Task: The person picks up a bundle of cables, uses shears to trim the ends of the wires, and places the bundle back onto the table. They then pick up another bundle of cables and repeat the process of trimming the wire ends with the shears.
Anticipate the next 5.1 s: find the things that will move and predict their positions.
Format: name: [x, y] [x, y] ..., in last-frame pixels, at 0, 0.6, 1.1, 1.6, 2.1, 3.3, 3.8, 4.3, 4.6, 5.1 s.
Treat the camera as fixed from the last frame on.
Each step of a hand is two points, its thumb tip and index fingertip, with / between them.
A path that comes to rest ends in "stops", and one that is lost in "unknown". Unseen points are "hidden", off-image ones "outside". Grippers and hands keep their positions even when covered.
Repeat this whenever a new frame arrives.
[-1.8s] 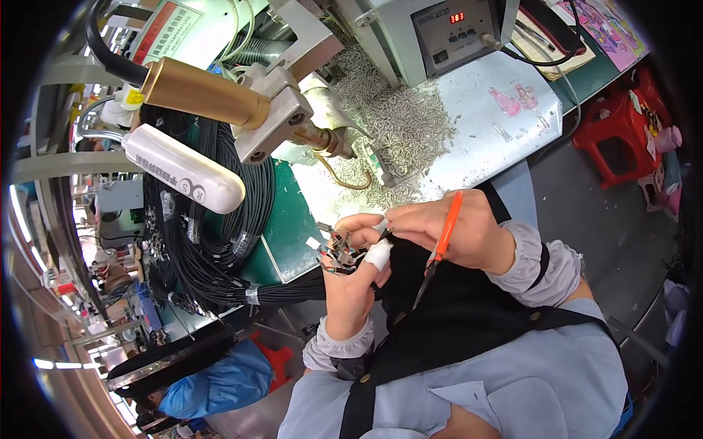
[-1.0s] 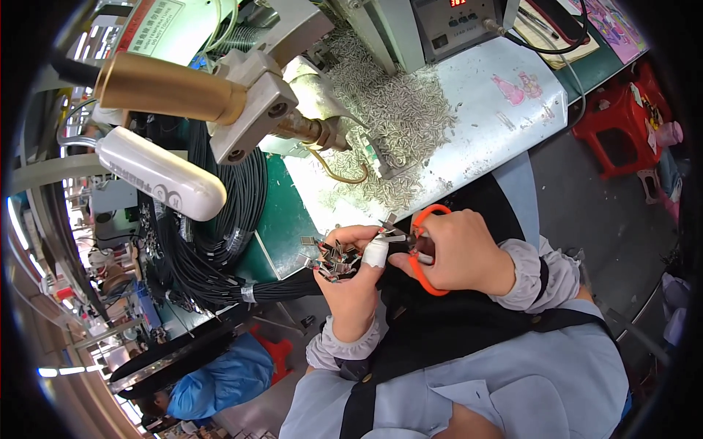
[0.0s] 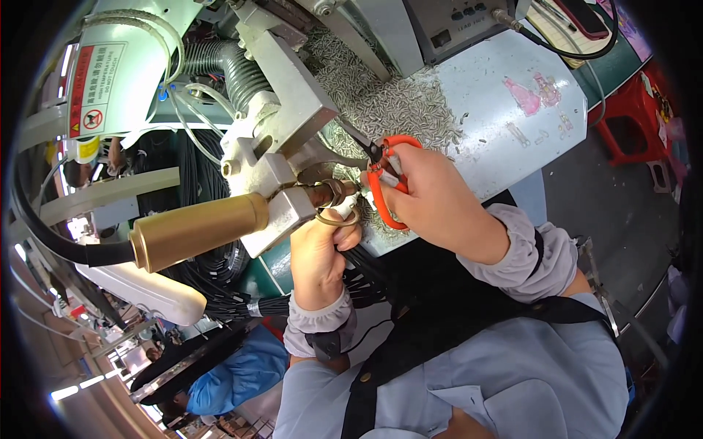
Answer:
orange-handled shears: [381, 167] [431, 207] [436, 248] [425, 309] [431, 295] [436, 234] [382, 167] [385, 165] [441, 186] [425, 223]
bundle of black cables with metal connectors: [327, 209] [315, 257] [354, 288] [334, 294] [342, 289] [312, 225] [320, 212] [313, 209] [309, 251] [365, 283]
left hand: [344, 200]/[348, 189] [360, 251]/[355, 219] [400, 280]/[394, 252] [380, 274]/[369, 265] [388, 267]/[373, 252] [350, 222]/[348, 212] [342, 199]/[345, 187] [343, 198]/[345, 190] [354, 240]/[355, 220] [404, 271]/[392, 241]
right hand: [379, 182]/[393, 176] [404, 200]/[409, 203] [403, 260]/[402, 255] [416, 269]/[395, 263] [403, 262]/[400, 255] [407, 244]/[422, 239] [375, 178]/[386, 170] [377, 180]/[387, 174] [414, 203]/[420, 197] [392, 247]/[399, 225]

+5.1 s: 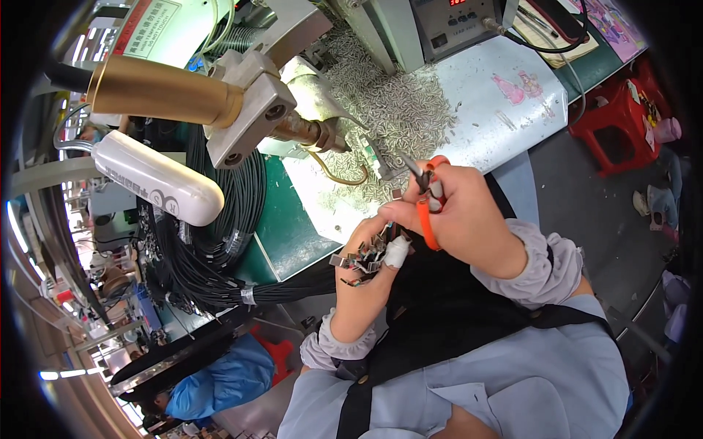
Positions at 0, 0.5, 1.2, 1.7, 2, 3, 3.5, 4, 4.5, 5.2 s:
orange-handled shears: [426, 195] [442, 240] [440, 222] [426, 244] [425, 236] [388, 144] [456, 181] [435, 258] [431, 236] [417, 242]
bundle of black cables with metal connectors: [368, 256] [342, 244] [352, 259] [338, 264] [331, 231] [325, 184] [325, 241] [330, 249] [359, 266] [335, 267]
left hand: [405, 247]/[394, 217] [383, 248]/[380, 219] [393, 245]/[379, 231] [385, 246]/[373, 235] [366, 219]/[361, 212] [347, 174]/[356, 172] [370, 228]/[371, 209] [378, 245]/[370, 234] [391, 248]/[377, 234] [379, 241]/[362, 231]
right hand: [396, 218]/[402, 197] [407, 205]/[396, 181] [406, 231]/[409, 219] [409, 260]/[435, 243] [407, 250]/[428, 244] [379, 150]/[397, 156] [417, 171]/[422, 161] [411, 225]/[404, 210] [399, 228]/[404, 222] [397, 260]/[423, 238]

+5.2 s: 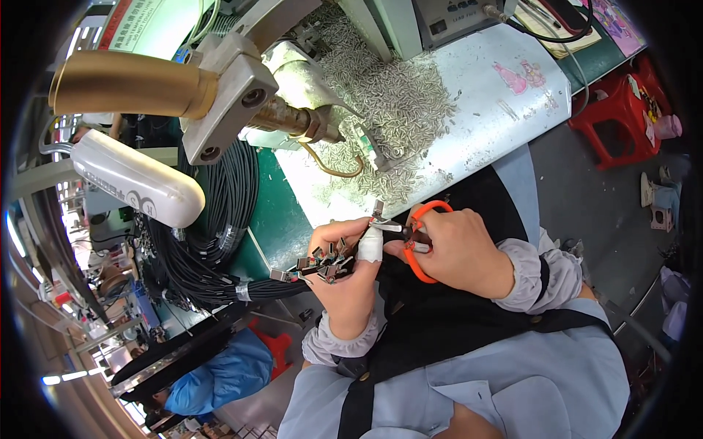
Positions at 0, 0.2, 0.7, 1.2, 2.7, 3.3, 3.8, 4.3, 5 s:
orange-handled shears: [415, 236] [415, 239] [430, 241] [422, 252] [383, 130] [384, 135] [470, 144] [429, 252] [428, 222]
bundle of black cables with metal connectors: [330, 263] [326, 253] [326, 252] [346, 265] [317, 174] [314, 179] [328, 232] [327, 244] [356, 264]
left hand: [375, 236]/[357, 226] [376, 234]/[359, 221] [375, 233]/[359, 216] [380, 242]/[366, 225] [342, 161]/[346, 156] [341, 166]/[344, 161] [378, 223]/[379, 192] [380, 238]/[367, 226] [386, 236]/[372, 224]
right hand: [395, 255]/[421, 232] [394, 260]/[422, 238] [396, 275]/[420, 254] [397, 278]/[433, 274] [377, 144]/[388, 148] [379, 147]/[378, 145] [439, 155]/[436, 144] [405, 226]/[402, 207] [398, 215]/[401, 211]

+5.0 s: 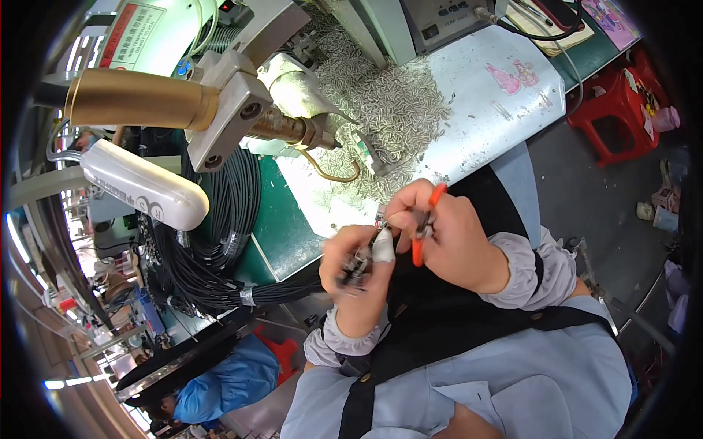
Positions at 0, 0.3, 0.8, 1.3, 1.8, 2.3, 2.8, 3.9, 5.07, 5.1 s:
orange-handled shears: [425, 224] [431, 225] [435, 244] [436, 224] [410, 245] [406, 148] [377, 139] [434, 213] [410, 240] [410, 238]
bundle of black cables with metal connectors: [356, 267] [321, 260] [333, 265] [335, 257] [320, 263] [318, 179] [325, 184] [327, 241] [320, 261] [320, 261]
left hand: [385, 239]/[371, 227] [374, 240]/[362, 229] [381, 246]/[369, 228] [382, 239]/[367, 226] [370, 242]/[356, 232] [345, 172]/[342, 160] [340, 171]/[344, 164] [378, 236]/[372, 216] [375, 237]/[355, 223] [374, 236]/[356, 222]
right hand: [396, 219]/[399, 214] [393, 235]/[396, 222] [405, 231]/[400, 221] [400, 225]/[401, 217] [396, 257]/[423, 248] [383, 160]/[396, 162] [372, 149]/[386, 151] [406, 209]/[399, 194] [395, 253]/[424, 237] [395, 252]/[423, 238]

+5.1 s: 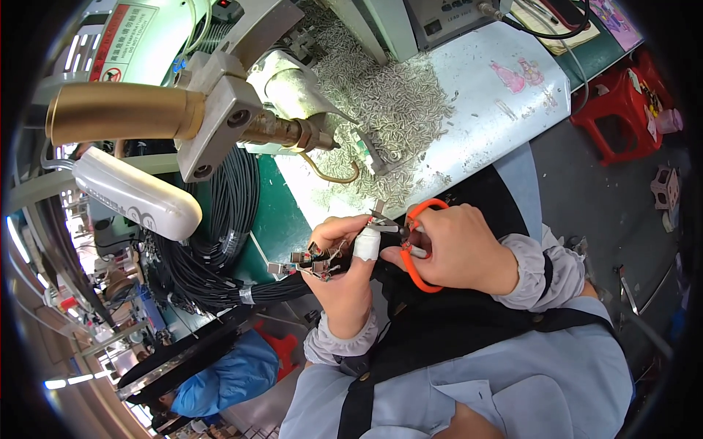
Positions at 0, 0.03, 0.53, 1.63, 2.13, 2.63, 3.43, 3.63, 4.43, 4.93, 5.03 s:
orange-handled shears: [411, 239] [411, 238] [405, 144] [407, 166] [454, 195] [434, 248] [426, 257] [427, 260] [412, 242] [388, 135] [383, 133]
bundle of black cables with metal connectors: [320, 261] [320, 261] [315, 176] [309, 210] [328, 252] [327, 245] [330, 240] [335, 256] [317, 260] [311, 179] [311, 178]
left hand: [375, 237]/[356, 222] [374, 235]/[356, 221] [346, 169]/[345, 157] [348, 204]/[352, 189] [367, 248]/[356, 197] [364, 259]/[363, 222] [378, 242]/[373, 226] [385, 244]/[377, 228] [372, 238]/[359, 226] [345, 165]/[347, 158] [342, 164]/[344, 156]
right hand: [396, 252]/[425, 237] [396, 252]/[424, 237] [387, 161]/[398, 169] [386, 180]/[391, 176] [433, 180]/[438, 166] [393, 219]/[388, 202] [410, 236]/[396, 225] [409, 236]/[399, 223] [401, 253]/[427, 244] [376, 145]/[393, 153] [369, 143]/[388, 151]

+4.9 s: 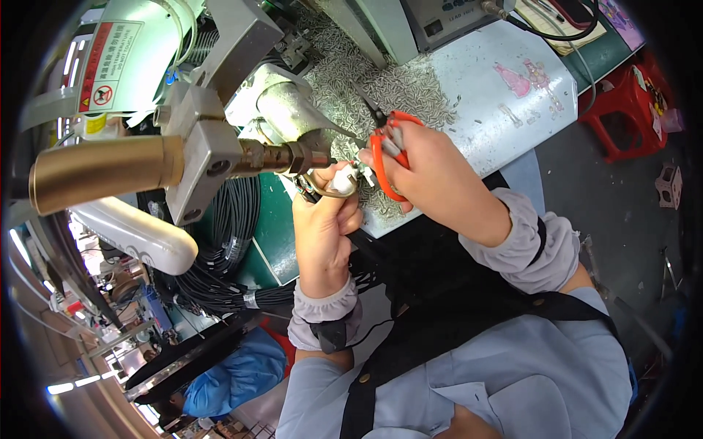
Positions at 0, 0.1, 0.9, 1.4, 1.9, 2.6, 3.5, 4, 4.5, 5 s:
orange-handled shears: [387, 143] [381, 140] [390, 150] [426, 187] [413, 219] [424, 227] [421, 285] [422, 231] [432, 237] [410, 246]
bundle of black cables with metal connectors: [310, 189] [310, 188] [308, 193] [310, 245] [366, 256] [373, 269] [327, 271] [336, 272] [326, 263] [315, 257]
left hand: [343, 174]/[345, 166] [340, 174]/[343, 165] [343, 182]/[348, 173] [355, 241]/[357, 217] [394, 252]/[403, 237] [396, 266]/[404, 243] [371, 256]/[358, 243] [377, 254]/[361, 232] [375, 246]/[363, 235] [366, 239]/[353, 227]
right hand: [374, 154]/[393, 162] [367, 152]/[388, 159] [371, 160]/[387, 163] [386, 203]/[394, 214] [402, 222]/[398, 216] [394, 251]/[377, 241] [400, 247]/[382, 239] [390, 239]/[391, 229] [394, 235]/[398, 229] [397, 257]/[422, 248]

